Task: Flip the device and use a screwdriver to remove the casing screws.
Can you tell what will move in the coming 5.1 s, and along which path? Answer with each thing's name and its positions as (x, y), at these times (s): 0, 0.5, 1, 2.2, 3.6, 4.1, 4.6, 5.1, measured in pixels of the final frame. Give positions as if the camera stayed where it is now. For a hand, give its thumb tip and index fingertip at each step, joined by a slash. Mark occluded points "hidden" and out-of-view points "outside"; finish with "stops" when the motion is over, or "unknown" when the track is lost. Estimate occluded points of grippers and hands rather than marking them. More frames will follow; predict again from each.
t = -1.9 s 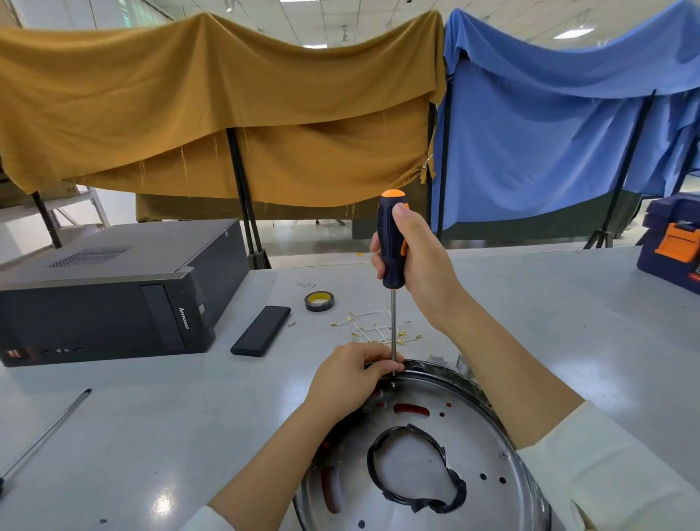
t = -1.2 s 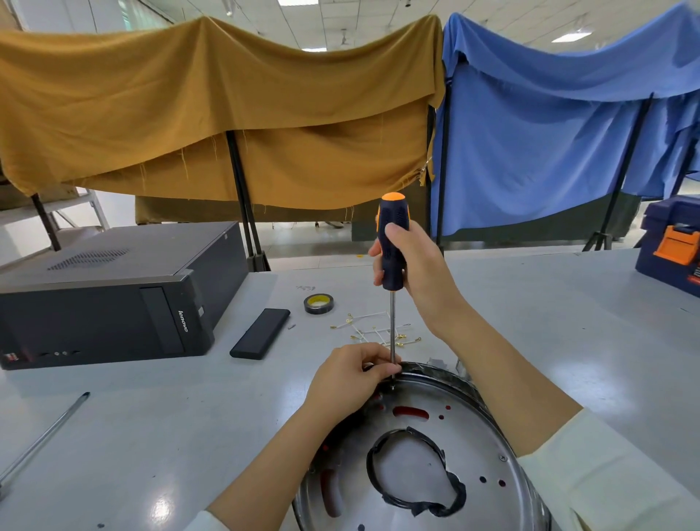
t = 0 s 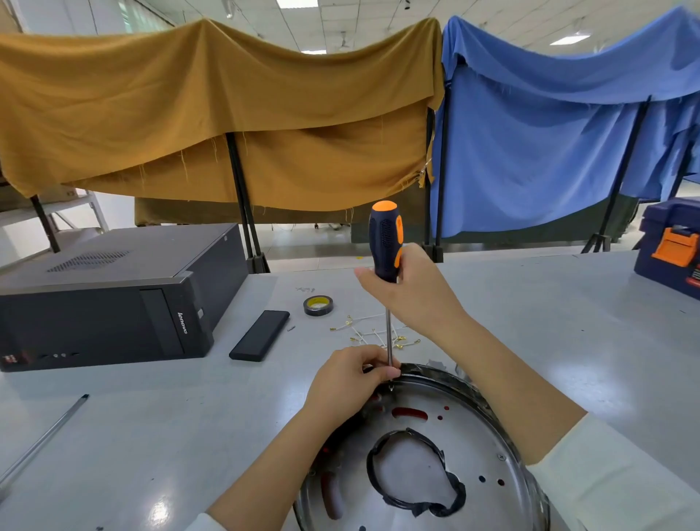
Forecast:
navy and orange screwdriver: (386, 273) (402, 276) (455, 241) (415, 375) (436, 367) (417, 349) (434, 276) (413, 303)
round metal and red cooker base: (418, 469) (418, 469) (418, 469) (418, 469) (393, 507) (390, 501) (381, 468) (385, 469)
left hand: (396, 369)/(401, 366) (389, 385)/(395, 378) (391, 382)/(399, 374) (295, 342)/(305, 341) (294, 436)/(299, 380) (351, 380)/(353, 375) (363, 403)/(352, 369) (364, 397)/(353, 363)
right hand: (359, 264)/(385, 279) (384, 285)/(415, 292) (418, 242)/(427, 257) (416, 387)/(406, 374) (436, 387)/(422, 370) (390, 366)/(393, 350) (402, 275)/(433, 294) (388, 304)/(420, 323)

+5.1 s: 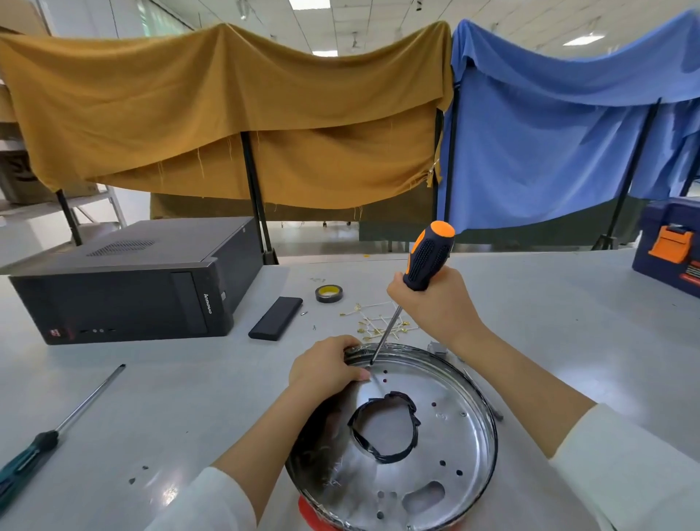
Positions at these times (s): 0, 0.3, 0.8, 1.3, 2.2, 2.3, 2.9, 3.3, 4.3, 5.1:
navy and orange screwdriver: (416, 280) (414, 284) (412, 287) (383, 263) (383, 265) (384, 264) (396, 262) (384, 272) (392, 267) (385, 265)
round metal and red cooker base: (388, 429) (387, 429) (387, 430) (388, 430) (403, 437) stops
left hand: (371, 368)/(362, 340) (370, 368)/(362, 341) (370, 368)/(362, 342) (372, 368)/(362, 338) (392, 373)/(385, 340) stops
right hand: (394, 282)/(421, 296) (393, 282)/(420, 297) (390, 287)/(417, 300) (368, 274)/(385, 267) (353, 250)/(375, 258) (358, 249)/(366, 253) (372, 232)/(386, 244) (349, 249)/(372, 248) (364, 237)/(382, 239) (354, 232)/(376, 228)

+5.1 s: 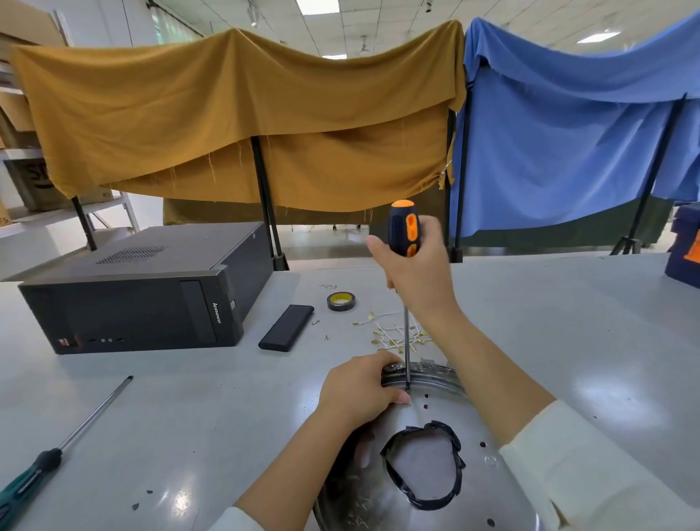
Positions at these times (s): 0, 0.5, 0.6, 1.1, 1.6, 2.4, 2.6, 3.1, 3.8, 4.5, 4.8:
navy and orange screwdriver: (405, 275) (398, 276) (418, 274) (409, 273) (389, 278) (396, 279) (391, 280) (402, 274) (406, 273) (403, 272) (399, 273)
left hand: (409, 389)/(399, 351) (410, 389)/(400, 352) (410, 389)/(400, 354) (409, 388)/(400, 351) (408, 387)/(400, 351) (408, 389)/(400, 352) (407, 388)/(399, 350) (407, 387)/(399, 351) (409, 388)/(401, 350) (406, 386)/(401, 364) (406, 385)/(404, 367)
right hand: (371, 239)/(395, 236) (368, 250)/(387, 248) (393, 234)/(413, 239) (384, 234)/(401, 238) (359, 241)/(381, 244) (374, 228)/(373, 242) (369, 244)/(382, 240) (399, 232)/(393, 242) (390, 235)/(400, 237) (395, 239)/(390, 243) (398, 239)/(386, 243)

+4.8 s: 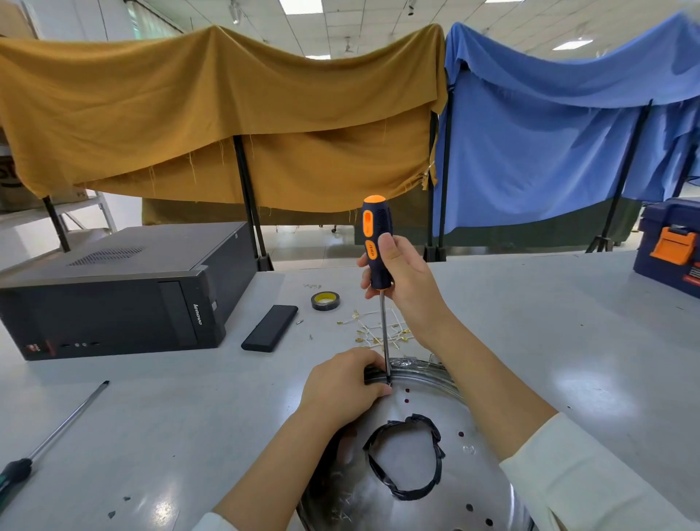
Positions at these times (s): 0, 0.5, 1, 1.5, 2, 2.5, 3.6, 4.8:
navy and orange screwdriver: (380, 270) (384, 269) (387, 268) (391, 268) (386, 269) (388, 272) (414, 259) (404, 363)
left hand: (389, 382)/(387, 364) (390, 379)/(389, 369) (389, 379)/(388, 369) (391, 376)/(388, 370) (393, 376)/(388, 371) (392, 373)/(388, 372) (392, 374)/(387, 373) (306, 342)/(300, 346)
right hand: (379, 237)/(367, 241) (382, 237)/(368, 240) (388, 233)/(373, 238) (372, 242)/(382, 245) (361, 256)/(379, 251) (363, 267)/(381, 276) (391, 262)/(396, 284) (402, 375)/(394, 361)

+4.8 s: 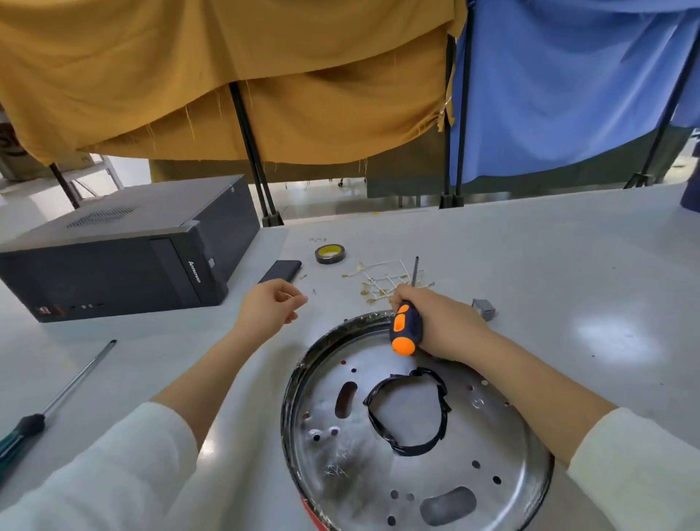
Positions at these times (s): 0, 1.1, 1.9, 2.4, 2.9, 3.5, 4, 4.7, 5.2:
navy and orange screwdriver: (408, 315) (412, 307) (453, 306) (455, 307) (450, 305) (434, 237) (422, 214) (416, 232) (411, 231)
round metal and red cooker base: (410, 414) (410, 414) (393, 401) (387, 397) (384, 408) (400, 399) (404, 397) (403, 403) (401, 405)
left hand: (306, 296)/(300, 301) (332, 265)/(338, 261) (304, 347)/(312, 317) (374, 322)/(376, 291) (311, 324)/(323, 316) (369, 342)/(342, 331) (372, 344)/(357, 318) stops
right hand: (406, 328)/(397, 313) (400, 326)/(397, 306) (449, 323)/(434, 311) (452, 327)/(439, 313) (442, 323)/(433, 308) (391, 243)/(402, 231) (393, 228)/(404, 248) (388, 241)/(396, 257) (384, 237)/(395, 255)

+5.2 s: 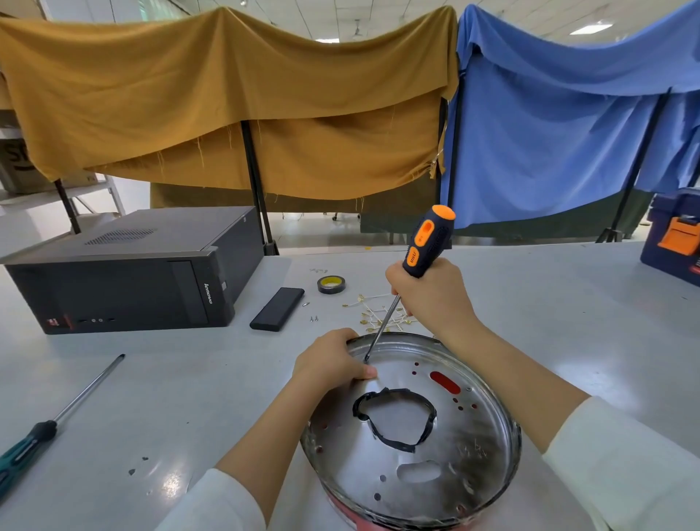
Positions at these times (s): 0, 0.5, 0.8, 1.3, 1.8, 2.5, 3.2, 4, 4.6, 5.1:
navy and orange screwdriver: (415, 268) (358, 250) (354, 253) (370, 248) (354, 256) (359, 254) (371, 250) (359, 259) (366, 259) (370, 256)
right hand: (393, 272)/(400, 288) (347, 250)/(359, 265) (338, 259)/(352, 274) (349, 246)/(360, 243) (323, 247)/(349, 247) (323, 236)/(342, 240) (346, 222)/(362, 221) (321, 245)/(345, 242) (331, 240)/(352, 236) (340, 223)/(357, 229)

